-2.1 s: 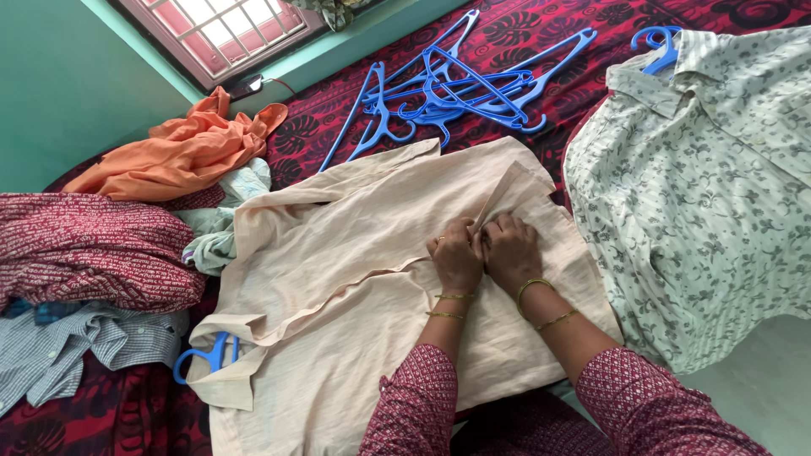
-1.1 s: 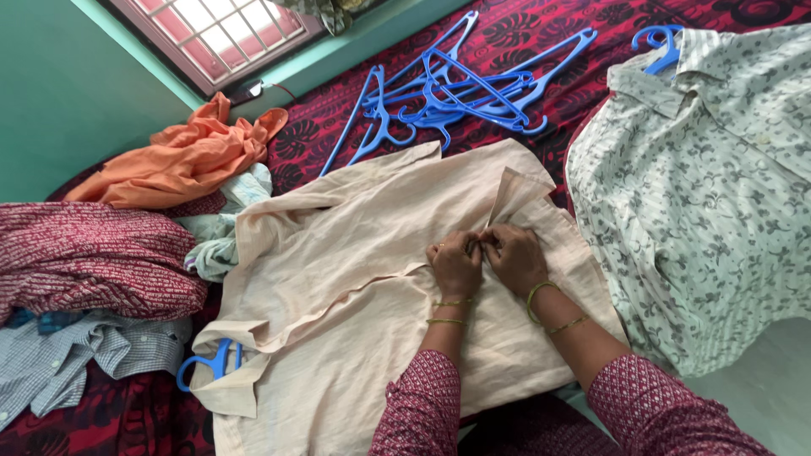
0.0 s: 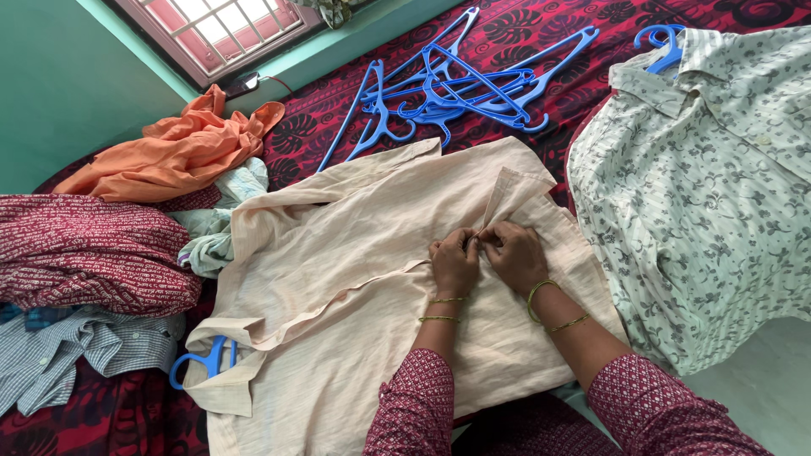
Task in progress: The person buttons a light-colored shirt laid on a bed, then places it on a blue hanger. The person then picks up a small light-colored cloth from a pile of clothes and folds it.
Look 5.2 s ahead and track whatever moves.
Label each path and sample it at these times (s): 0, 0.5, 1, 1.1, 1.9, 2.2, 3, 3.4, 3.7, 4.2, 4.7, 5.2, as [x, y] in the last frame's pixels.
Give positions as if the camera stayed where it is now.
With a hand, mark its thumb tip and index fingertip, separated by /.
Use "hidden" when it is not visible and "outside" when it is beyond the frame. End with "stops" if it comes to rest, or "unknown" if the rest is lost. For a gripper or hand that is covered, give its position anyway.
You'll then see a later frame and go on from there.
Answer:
left hand: [477, 238]/[476, 236] [454, 232]/[451, 227] [465, 239]/[471, 236] [473, 236]/[471, 229] [477, 237]/[475, 229] [477, 237]/[473, 231] [483, 242]/[476, 233] [477, 238]/[475, 232] [476, 238]/[475, 231] [477, 238]/[475, 232] [477, 238]/[478, 233] [485, 243]/[479, 232]

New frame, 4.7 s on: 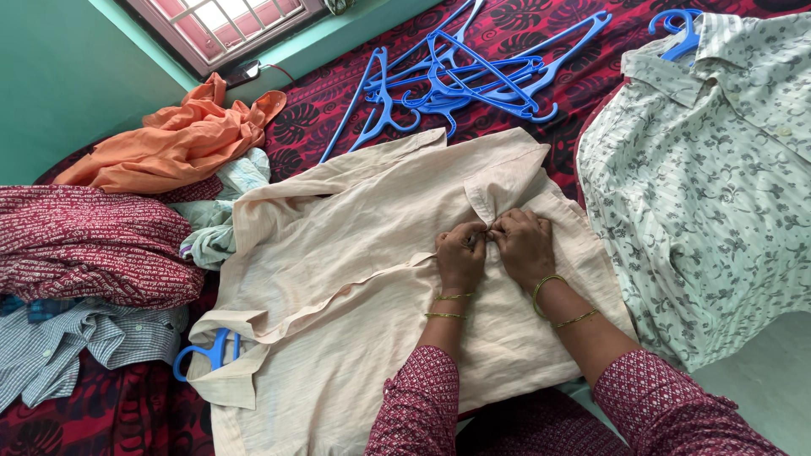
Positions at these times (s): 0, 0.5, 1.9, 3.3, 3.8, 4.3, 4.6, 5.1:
left hand: [483, 232]/[484, 227] [491, 237]/[485, 226] [487, 230]/[484, 231] [488, 231]/[485, 225] [481, 250]/[470, 240] [468, 281]/[442, 258] [430, 286]/[415, 260] [350, 307]/[336, 294]
right hand: [489, 231]/[495, 232] [491, 229]/[494, 229] [493, 230]/[494, 226] [497, 233]/[507, 231] [526, 216]/[530, 193] [540, 197]/[547, 185] [532, 206]/[539, 184] [482, 247]/[500, 219]

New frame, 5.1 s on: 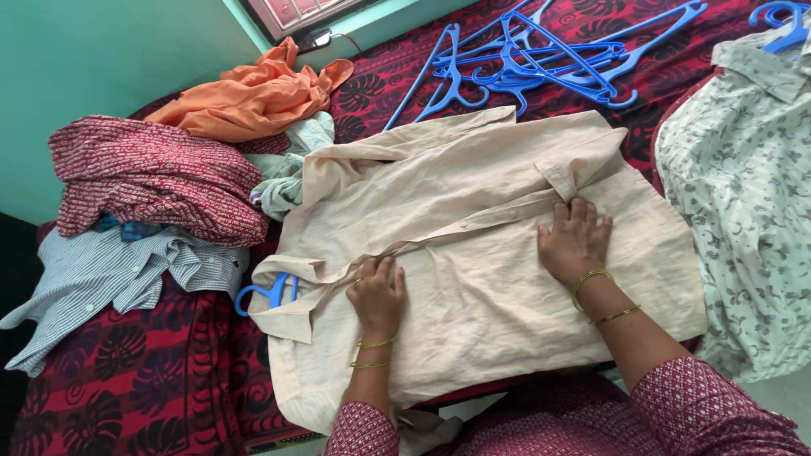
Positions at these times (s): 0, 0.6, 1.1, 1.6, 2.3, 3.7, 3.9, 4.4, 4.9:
left hand: [401, 270]/[388, 256] [359, 276]/[342, 262] [355, 281]/[321, 272] [348, 282]/[313, 277] [341, 282]/[306, 276] [592, 294]/[576, 245] [608, 282]/[584, 232] [606, 269]/[583, 228] [603, 273]/[593, 237]
right hand: [539, 227]/[561, 202] [496, 238]/[503, 235] [440, 265]/[448, 231] [482, 254]/[483, 223] [534, 222]/[562, 196] [602, 222]/[607, 197] [598, 229]/[604, 212] [618, 197]/[639, 171] [633, 188]/[662, 159]

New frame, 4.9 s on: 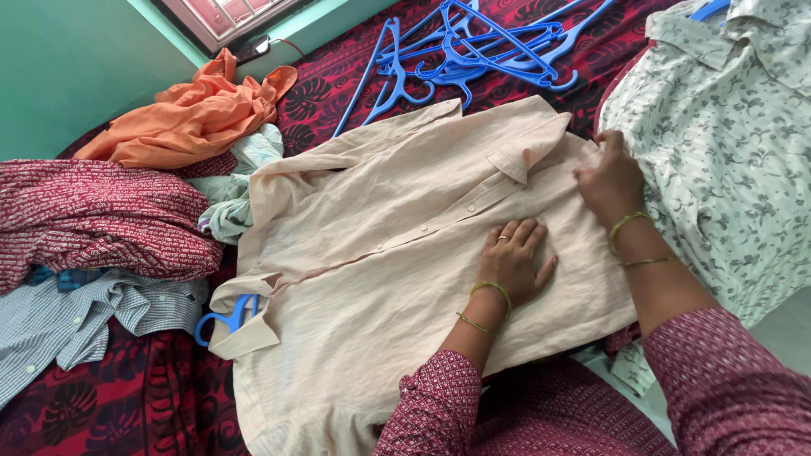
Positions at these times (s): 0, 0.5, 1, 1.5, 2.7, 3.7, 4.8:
left hand: [554, 260]/[541, 225] [556, 268]/[550, 236] [559, 275]/[540, 225] [466, 293]/[430, 255] [333, 297]/[291, 288] [348, 324]/[310, 313] [333, 337]/[303, 321]
right hand: [575, 169]/[597, 137] [579, 191]/[602, 150] [614, 183]/[620, 152] [484, 255]/[492, 229] [430, 266]/[443, 219] [422, 285]/[423, 254] [407, 316]/[403, 268]

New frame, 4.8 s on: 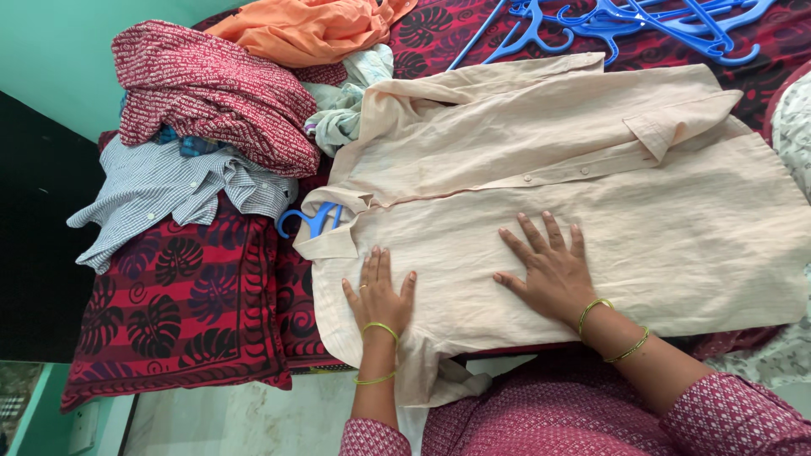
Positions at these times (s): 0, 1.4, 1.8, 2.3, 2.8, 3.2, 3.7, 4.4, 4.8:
left hand: [410, 274]/[384, 250] [356, 267]/[347, 271] [355, 268]/[348, 258] [417, 234]/[392, 236] [430, 226]/[399, 213] [435, 226]/[410, 219] [433, 228]/[406, 217] [435, 229]/[411, 210] [437, 234]/[412, 209]
right hand: [496, 276]/[503, 228] [496, 275]/[501, 228] [498, 267]/[510, 221] [527, 239]/[547, 196] [594, 205]/[631, 175] [586, 205]/[602, 190] [616, 168]/[679, 142] [677, 167]/[696, 162] [676, 166]/[700, 169]

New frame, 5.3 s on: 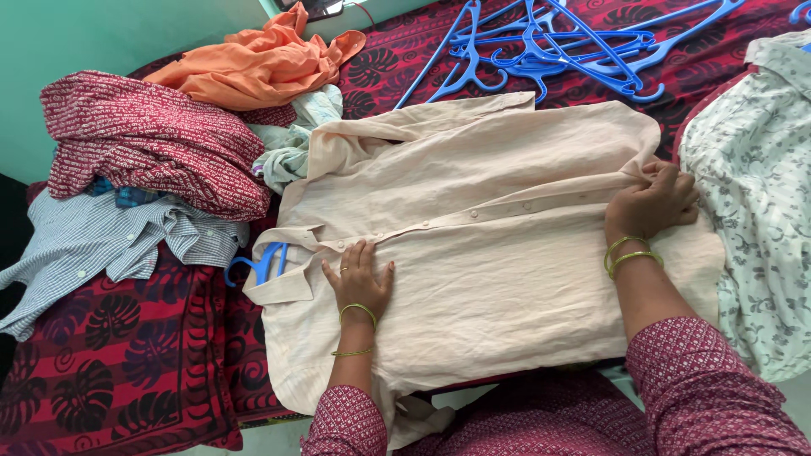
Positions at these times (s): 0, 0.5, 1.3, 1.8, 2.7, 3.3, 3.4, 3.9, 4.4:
left hand: [392, 264]/[370, 245] [416, 267]/[399, 233] [448, 214]/[442, 194] [437, 167]/[416, 140] [452, 140]/[451, 124] [523, 159]/[518, 156] [525, 158]/[515, 159] [530, 157]/[526, 152] [529, 104]/[530, 97]
right hand: [652, 184]/[647, 171] [605, 176]/[598, 184] [562, 175]/[561, 176] [484, 175]/[492, 166] [511, 152]/[536, 130] [543, 149]/[554, 109] [549, 150]/[554, 118] [552, 148]/[563, 122] [537, 148]/[547, 137]

